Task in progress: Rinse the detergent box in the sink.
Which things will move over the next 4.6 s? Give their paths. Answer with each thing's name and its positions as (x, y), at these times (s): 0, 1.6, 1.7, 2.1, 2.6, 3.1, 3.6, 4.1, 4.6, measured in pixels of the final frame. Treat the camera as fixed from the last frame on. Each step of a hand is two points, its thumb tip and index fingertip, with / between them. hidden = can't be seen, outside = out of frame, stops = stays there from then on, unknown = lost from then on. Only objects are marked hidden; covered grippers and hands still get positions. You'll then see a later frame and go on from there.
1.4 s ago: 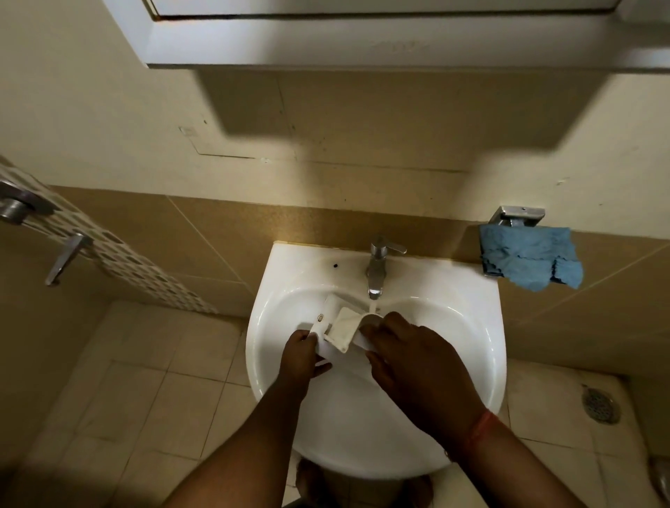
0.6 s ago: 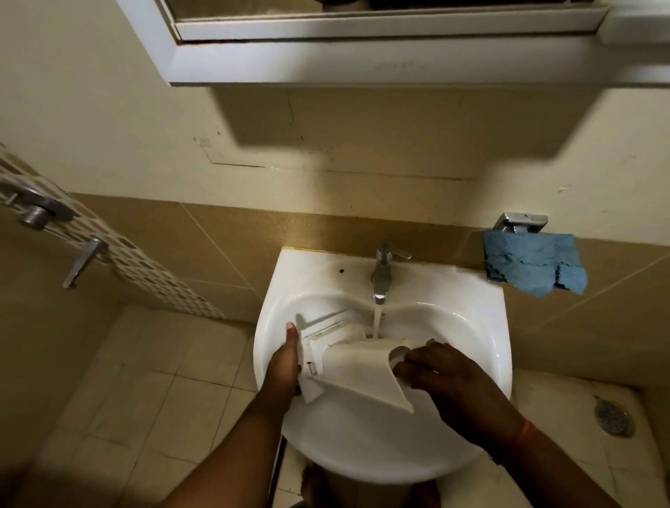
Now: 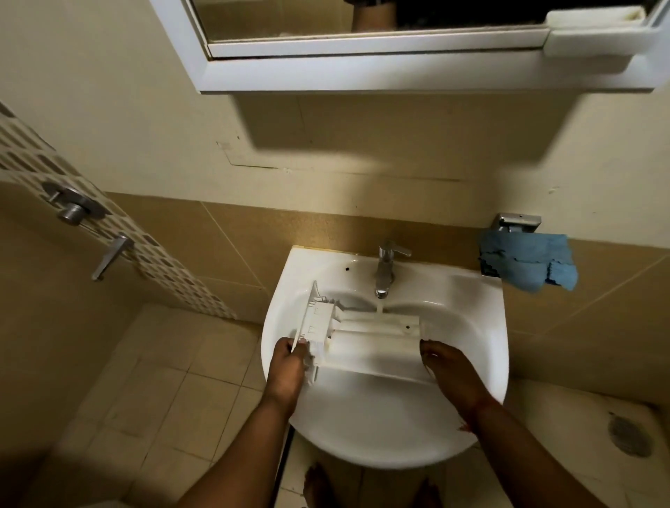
white detergent drawer: (361, 340) hidden (351, 352) (370, 346) (365, 351) (372, 352) (390, 344) (364, 340) (365, 342)
right hand: (423, 353)/(411, 351) (373, 305)/(371, 298) (348, 299)/(345, 295) (322, 372)/(319, 340) (331, 303)/(329, 293) (376, 302)/(374, 294) (357, 356)/(347, 339) (376, 342)/(384, 319) (380, 323)/(390, 313)

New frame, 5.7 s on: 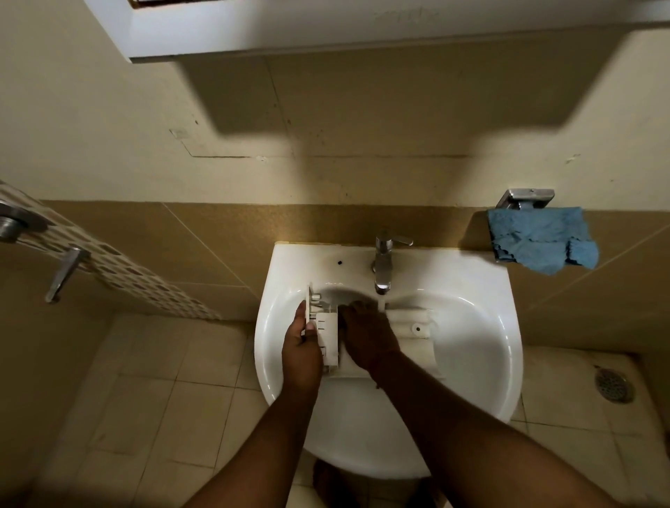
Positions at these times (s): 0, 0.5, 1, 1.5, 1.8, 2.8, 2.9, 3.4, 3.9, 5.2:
white detergent drawer: (368, 341) (368, 341) (372, 343) (374, 344) (372, 349) (369, 345) (365, 342) (350, 343) (337, 348) (360, 366)
left hand: (309, 321)/(305, 301) (309, 325)/(307, 299) (313, 322)/(311, 299) (315, 321)/(311, 300) (315, 322)/(312, 300) (312, 322)/(307, 299) (304, 324)/(300, 302) (286, 345)/(280, 317) (280, 378)/(265, 355) (322, 344)/(319, 342)
right hand: (344, 326)/(341, 310) (380, 301)/(376, 302) (399, 353)/(389, 340) (397, 341)/(400, 343) (365, 310)/(355, 310) (382, 376)/(380, 348) (380, 378)/(389, 340) (399, 359)/(420, 353) (376, 352)/(367, 351) (382, 347)/(384, 325)

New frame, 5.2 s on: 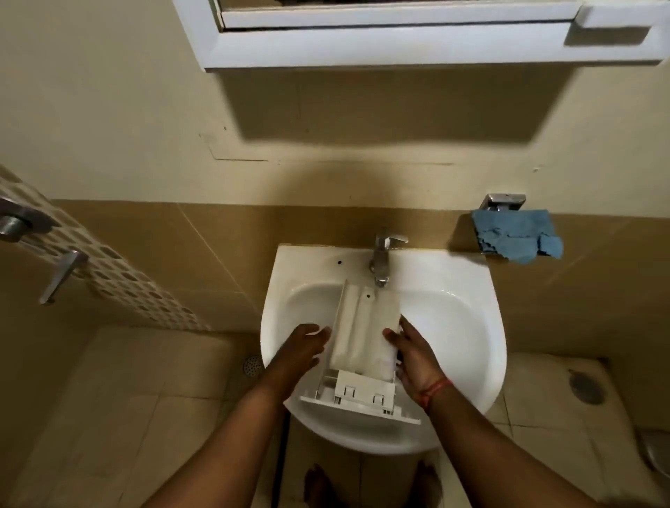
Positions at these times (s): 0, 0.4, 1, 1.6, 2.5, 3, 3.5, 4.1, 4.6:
white detergent drawer: (363, 351) (346, 359) (358, 351) (371, 339) (379, 337) (373, 337) (365, 337) (376, 338) (360, 336)
left hand: (329, 329)/(324, 330) (338, 334)/(323, 339) (342, 345)/(338, 349) (372, 341)/(375, 347) (349, 341)/(349, 346) (351, 343)/(350, 344) (335, 348)/(300, 334) (362, 348)/(339, 310) (345, 335)/(323, 299)
right hand: (383, 333)/(384, 314) (358, 326)/(363, 324) (385, 297)/(380, 301) (408, 301)/(396, 298) (350, 321)/(344, 310) (351, 322)/(356, 299) (371, 295)/(367, 285) (355, 323)/(364, 307) (398, 334)/(391, 320)

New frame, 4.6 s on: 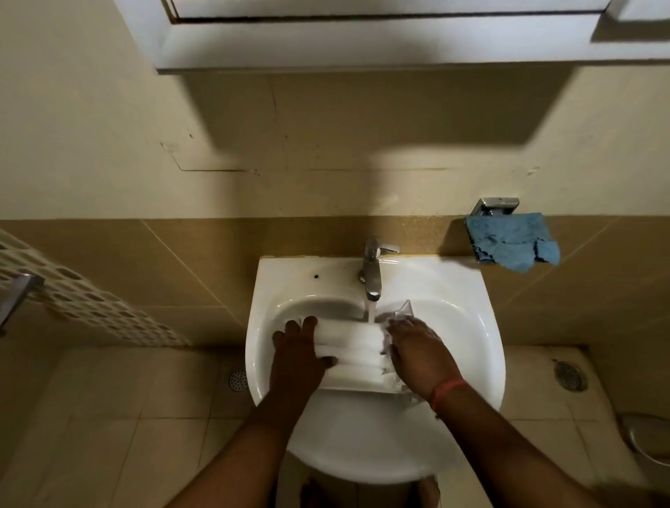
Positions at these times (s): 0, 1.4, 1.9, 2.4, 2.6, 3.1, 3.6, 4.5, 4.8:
white detergent drawer: (354, 354) (387, 356) (380, 339) (375, 347) (385, 349) (409, 368) (399, 370) (354, 354) (356, 354)
left hand: (338, 355)/(312, 316) (335, 300)/(330, 298) (339, 310)/(340, 293) (339, 329)/(347, 311) (348, 340)/(364, 322) (402, 400)/(379, 358) (425, 447)/(359, 371) (269, 341)/(275, 328) (284, 324)/(294, 323)
right hand: (394, 350)/(386, 334) (397, 357)/(389, 327) (385, 343)/(383, 310) (393, 349)/(391, 319) (405, 353)/(404, 324) (436, 386)/(432, 352) (428, 365)/(412, 339) (443, 330)/(419, 303) (400, 258)/(399, 236)

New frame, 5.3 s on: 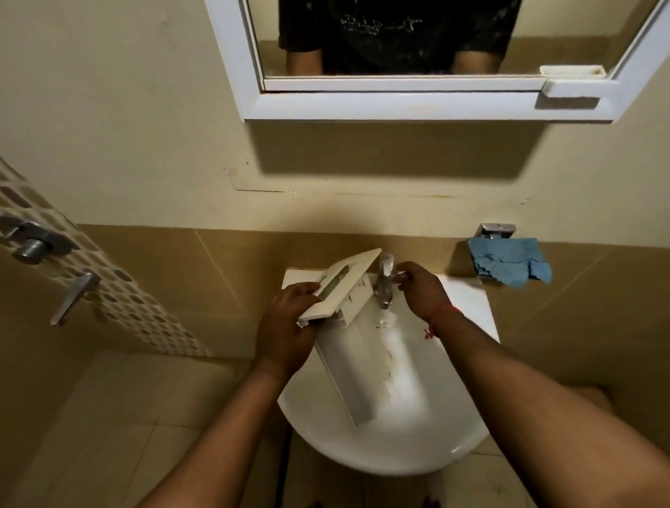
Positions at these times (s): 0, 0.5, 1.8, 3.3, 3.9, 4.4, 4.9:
white detergent drawer: (352, 337) (390, 326) (422, 339) (431, 334) (419, 315) (402, 328) (437, 302)
left hand: (319, 312)/(325, 294) (371, 316)/(386, 294) (354, 320)/(342, 296) (356, 310)/(345, 288) (344, 297)/(336, 275) (336, 319)/(331, 299) (376, 309)/(369, 291)
right hand: (406, 278)/(396, 270) (439, 274)/(436, 270) (482, 319)/(490, 291) (504, 316)/(516, 279) (483, 304)/(495, 269) (498, 294)/(495, 284) (522, 251)/(531, 257)

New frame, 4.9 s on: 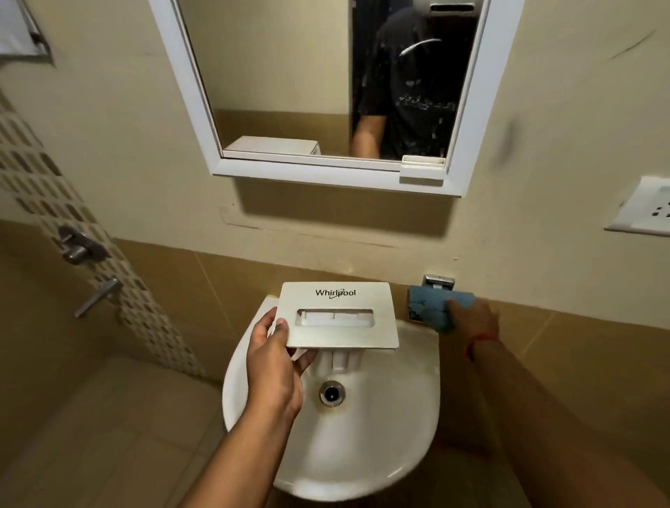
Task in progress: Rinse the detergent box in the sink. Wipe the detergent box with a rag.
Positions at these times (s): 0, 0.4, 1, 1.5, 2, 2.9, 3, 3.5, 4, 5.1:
white detergent drawer: (338, 325) (326, 341) outside hidden hidden hidden hidden hidden hidden hidden
blue rag: (438, 307) (447, 303) (246, 406) outside hidden hidden hidden hidden hidden hidden
left hand: (284, 322)/(283, 307) (273, 346)/(269, 330) outside unknown
right hand: (446, 299)/(462, 307) (464, 298)/(473, 292) (239, 395)/(248, 364) unknown

